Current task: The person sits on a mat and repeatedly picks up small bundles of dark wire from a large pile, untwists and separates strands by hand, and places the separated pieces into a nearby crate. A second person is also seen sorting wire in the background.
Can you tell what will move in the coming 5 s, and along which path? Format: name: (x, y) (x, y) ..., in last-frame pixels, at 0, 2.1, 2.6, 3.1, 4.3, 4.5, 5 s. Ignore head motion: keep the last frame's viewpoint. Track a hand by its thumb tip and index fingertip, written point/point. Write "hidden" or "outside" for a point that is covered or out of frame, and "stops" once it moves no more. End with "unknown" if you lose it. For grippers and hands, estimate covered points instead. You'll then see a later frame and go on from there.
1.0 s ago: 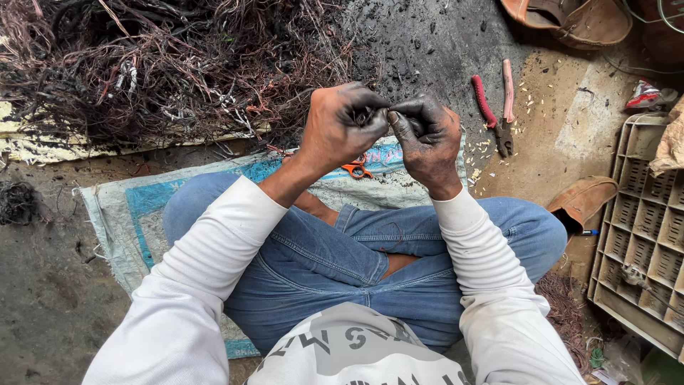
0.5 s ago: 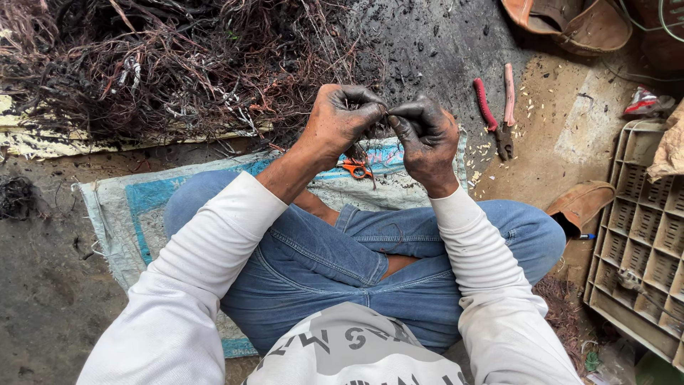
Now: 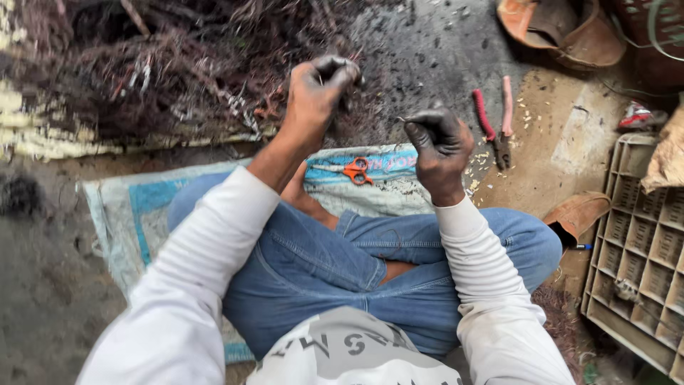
small bundle of dark wire: (348, 83) (382, 63) (378, 65) (376, 53) (383, 89) (399, 107) (400, 99)
left hand: (357, 74)/(361, 80) (396, 64)/(399, 55) (393, 66)/(394, 49) (392, 57)/(392, 45) (397, 98)/(399, 84) (395, 108)/(394, 96) (393, 102)/(395, 90)

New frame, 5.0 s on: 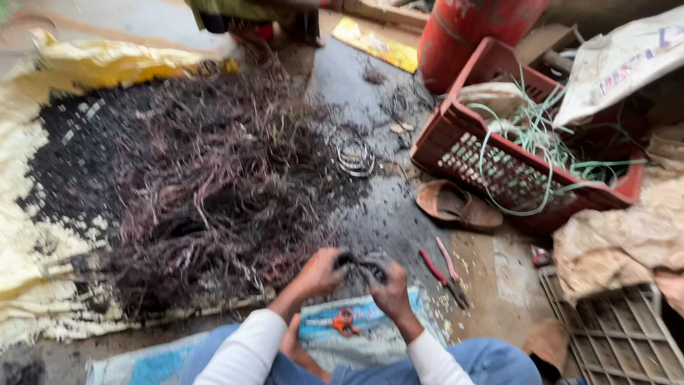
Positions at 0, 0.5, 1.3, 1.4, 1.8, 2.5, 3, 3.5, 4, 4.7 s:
left hand: (349, 268)/(350, 260) (340, 262)/(342, 247) (354, 271)/(353, 272) (352, 270)/(352, 273) (352, 269)/(355, 266) (348, 267)/(347, 262) (351, 266)/(348, 263) (354, 268)/(355, 267) (354, 265)/(356, 262) (359, 271)/(357, 268)

